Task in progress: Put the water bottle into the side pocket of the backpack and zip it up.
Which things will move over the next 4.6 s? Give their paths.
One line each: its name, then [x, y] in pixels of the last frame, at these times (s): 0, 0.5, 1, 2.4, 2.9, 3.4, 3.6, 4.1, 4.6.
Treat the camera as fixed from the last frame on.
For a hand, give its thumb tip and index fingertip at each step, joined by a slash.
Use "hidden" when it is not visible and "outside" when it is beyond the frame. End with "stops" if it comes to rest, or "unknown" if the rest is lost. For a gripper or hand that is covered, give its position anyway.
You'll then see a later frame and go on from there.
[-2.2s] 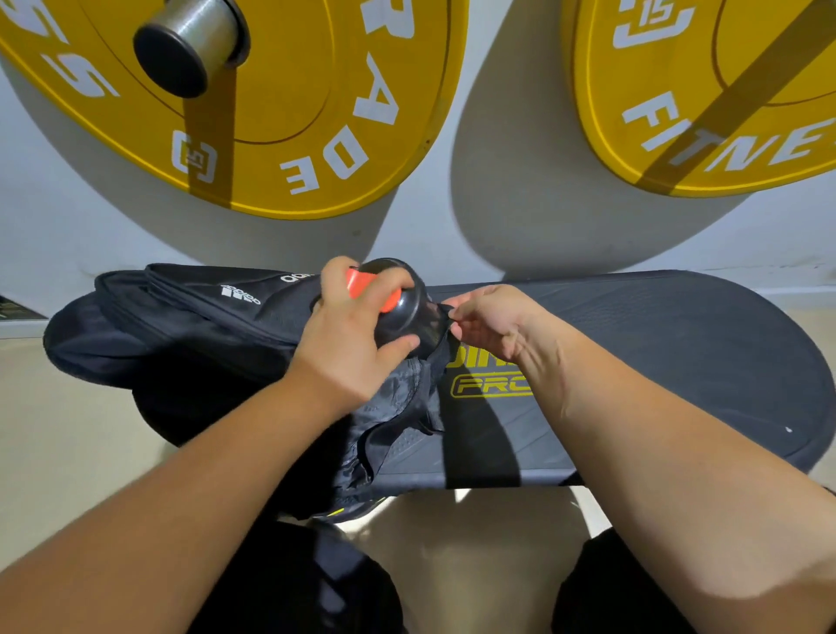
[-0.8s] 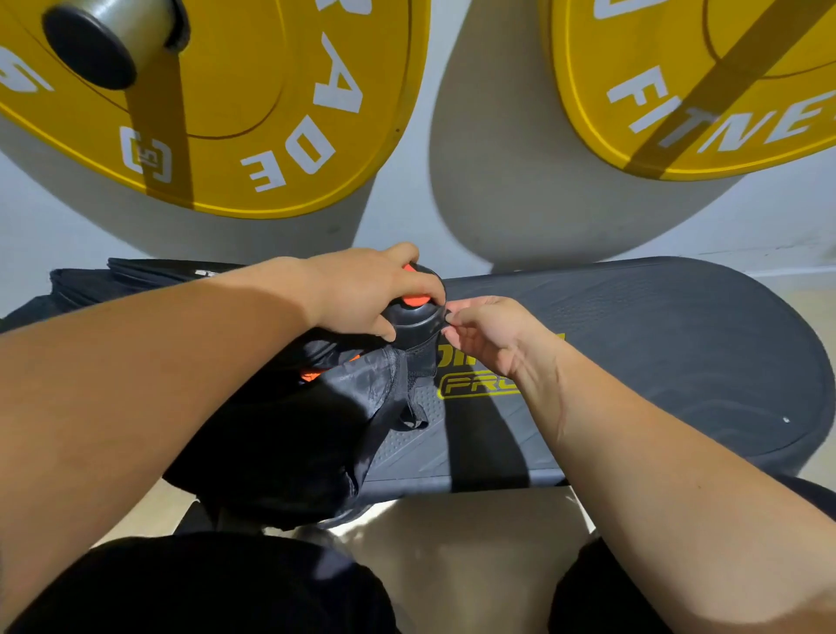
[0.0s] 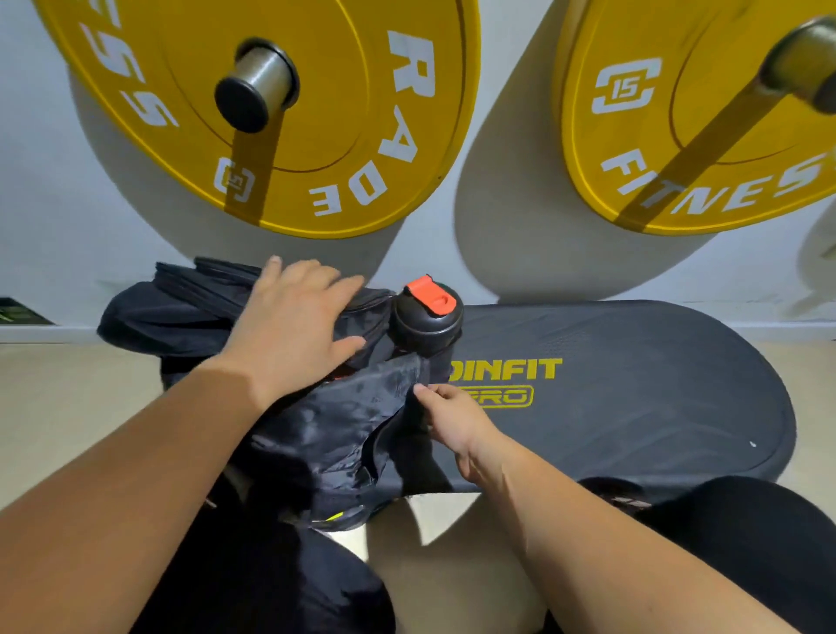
black water bottle with orange cap: [426, 324] [423, 305] [609, 236] [662, 322] [641, 327] [641, 327] [641, 327] hidden hidden
black backpack: [307, 399] [299, 399] [478, 362] [502, 420] [473, 443] [449, 446] [454, 444] [468, 436] [427, 441]
left hand: [364, 337]/[360, 273] [301, 307]/[296, 308] [499, 198]/[484, 218] [397, 369]/[409, 353] [395, 369]/[393, 381] [388, 365]/[397, 365] [406, 389]/[417, 364] [470, 344]/[478, 348] [440, 350]/[438, 342]
right hand: [411, 386]/[410, 400] [414, 360]/[419, 372] [582, 287]/[580, 288] [469, 361]/[465, 363] [425, 391]/[431, 347] [404, 367]/[420, 371] [426, 365]/[428, 373] [481, 340]/[484, 344] [466, 323]/[460, 302]

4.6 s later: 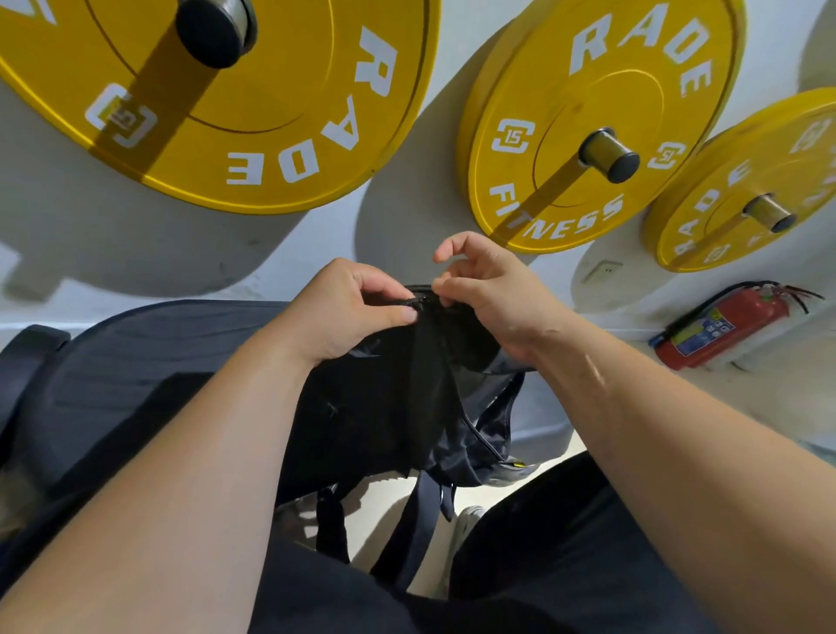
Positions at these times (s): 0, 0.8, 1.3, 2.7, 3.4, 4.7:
black backpack: [405, 392] [415, 383] [405, 385] [387, 340] [335, 354] [377, 373]
left hand: [416, 310]/[419, 300] [375, 284]/[383, 269] [395, 320]/[402, 306] [393, 208]/[382, 210] [333, 208]/[326, 181] [410, 289]/[403, 289]
right hand: [439, 285]/[437, 266] [464, 291]/[474, 277] [414, 301]/[419, 285] [468, 203]/[483, 192] [357, 209]/[371, 190] [454, 290]/[469, 281]

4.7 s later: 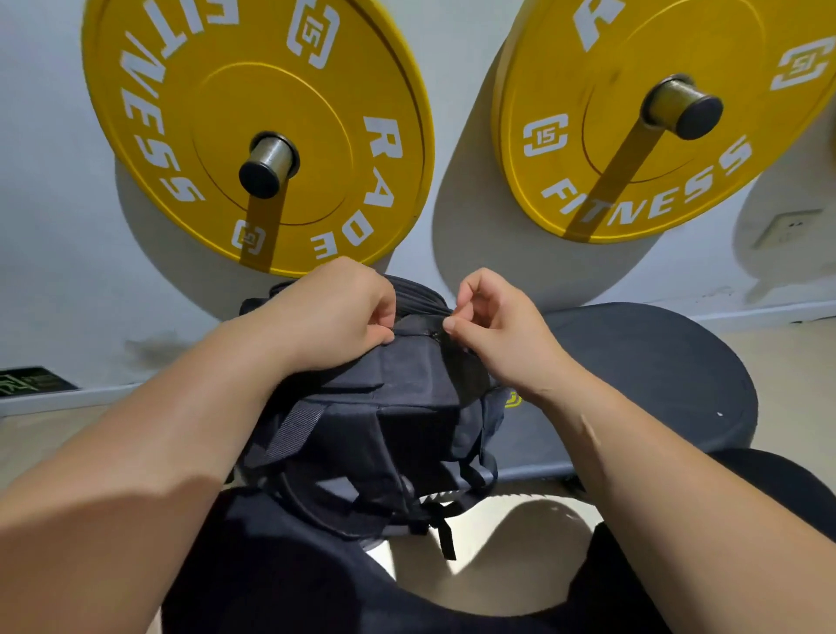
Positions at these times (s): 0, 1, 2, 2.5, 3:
black water bottle with orange cap: hidden [500, 329] [507, 361] [507, 361] [473, 279]
black backpack: [372, 405] [383, 375] [375, 396] [368, 404] [378, 360]
left hand: [394, 332]/[385, 333] [444, 343]/[435, 342] [481, 391]/[470, 380] [475, 387]/[468, 388] [457, 297]/[447, 302]
right hand: [448, 322]/[460, 311] [506, 346]/[515, 333] [506, 394]/[538, 388] [501, 397]/[531, 389] [485, 310]/[511, 299]

